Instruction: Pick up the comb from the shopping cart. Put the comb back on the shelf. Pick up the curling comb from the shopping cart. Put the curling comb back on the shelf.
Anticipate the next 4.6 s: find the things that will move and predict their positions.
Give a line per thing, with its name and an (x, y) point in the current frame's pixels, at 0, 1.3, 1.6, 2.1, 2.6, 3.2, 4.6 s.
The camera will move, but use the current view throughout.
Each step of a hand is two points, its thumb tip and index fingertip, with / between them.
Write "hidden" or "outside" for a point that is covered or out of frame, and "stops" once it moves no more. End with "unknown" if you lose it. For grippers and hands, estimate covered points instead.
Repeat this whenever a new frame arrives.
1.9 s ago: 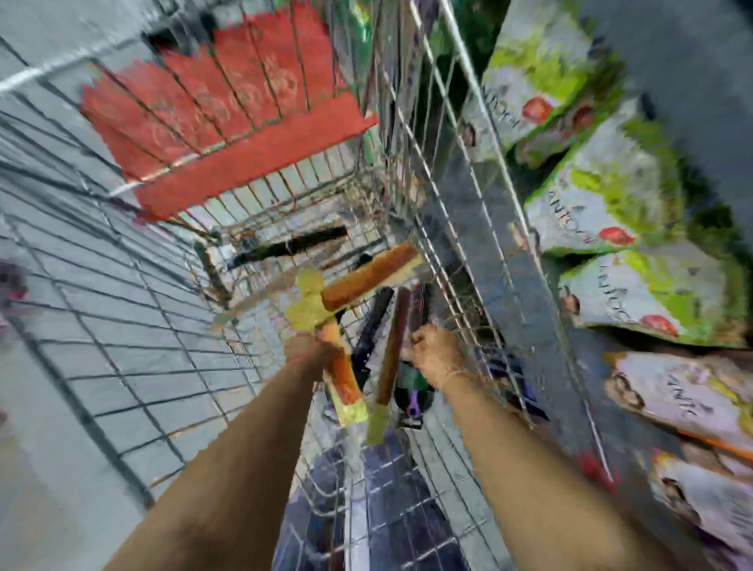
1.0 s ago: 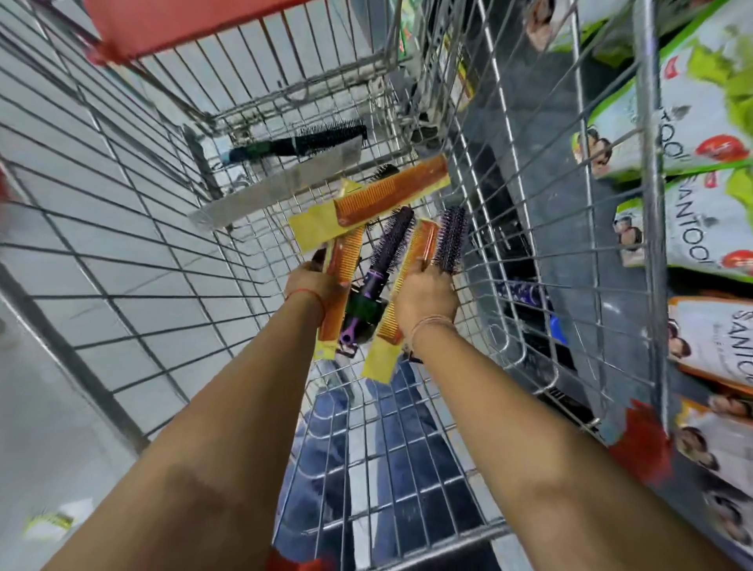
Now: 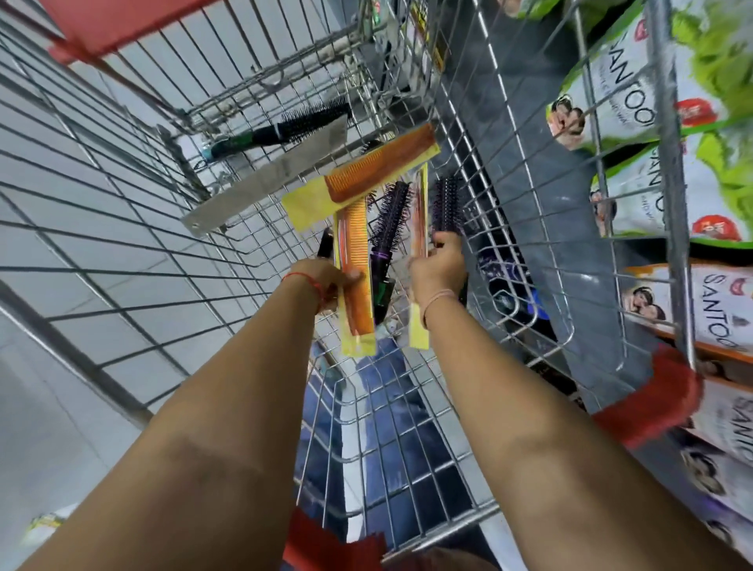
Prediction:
orange comb in yellow packet: (355, 271) hidden hidden outside stops
purple round curling brush: (356, 170) (356, 170) (356, 170) (356, 170) (356, 170) (343, 214) hidden

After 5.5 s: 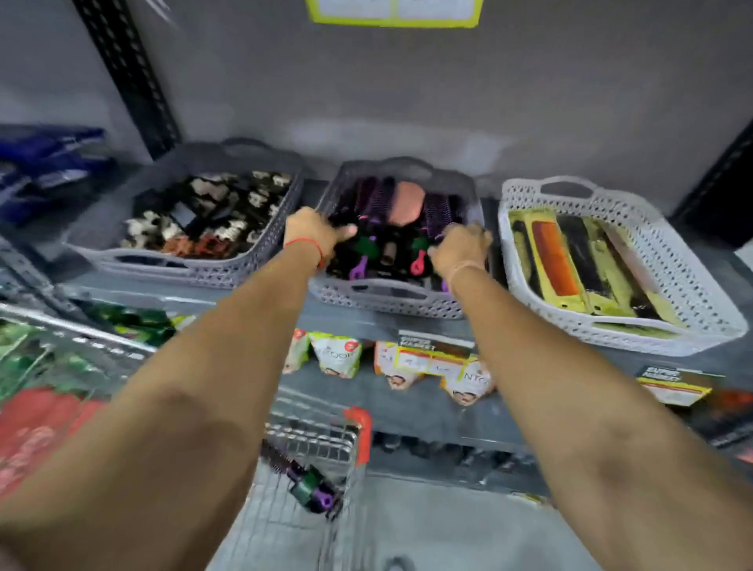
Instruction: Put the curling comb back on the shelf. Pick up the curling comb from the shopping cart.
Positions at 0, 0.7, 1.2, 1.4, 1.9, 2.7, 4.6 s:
purple round curling brush: (300, 477) (303, 477) (319, 473) (321, 474) (294, 478) (287, 475) (433, 232)
teal and black curling brush: (127, 546) (127, 546) (127, 546) (127, 546) (127, 535) (231, 506) (380, 224)
left hand: (353, 218)/(330, 239) (145, 502)/(152, 506) (201, 528)/(202, 537) (155, 532)/(152, 535) (124, 537)/(97, 550) (227, 508)/(218, 524) (374, 225)/(342, 244)
right hand: (440, 245)/(448, 239) (240, 461)/(242, 449) (291, 501)/(291, 463) (288, 508)/(290, 472) (271, 496)/(275, 472) (269, 500)/(277, 474) (428, 255)/(454, 255)

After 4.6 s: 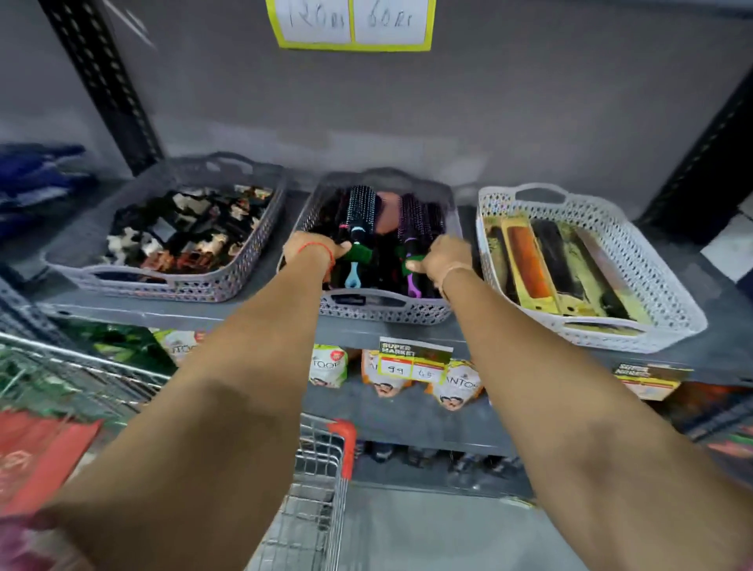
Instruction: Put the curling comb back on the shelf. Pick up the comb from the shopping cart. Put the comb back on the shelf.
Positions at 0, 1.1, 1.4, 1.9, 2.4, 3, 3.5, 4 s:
orange comb in yellow packet: (110, 495) (110, 495) (110, 495) (128, 527) (182, 512) (208, 485) (640, 321) (677, 267)
orange comb in yellow packet: hidden (196, 562) outside outside outside (196, 424) (491, 271) (538, 265)
left hand: (352, 236)/(322, 256) (176, 551)/(167, 568) outside outside outside (211, 464)/(193, 469) (481, 285)/(470, 258) (538, 273)/(519, 262)
right hand: (405, 264)/(431, 262) (174, 494)/(174, 471) (215, 510)/(208, 486) (188, 502)/(170, 502) (240, 514)/(242, 506) (273, 439)/(279, 420) (600, 307)/(591, 302) (596, 279)/(598, 271)

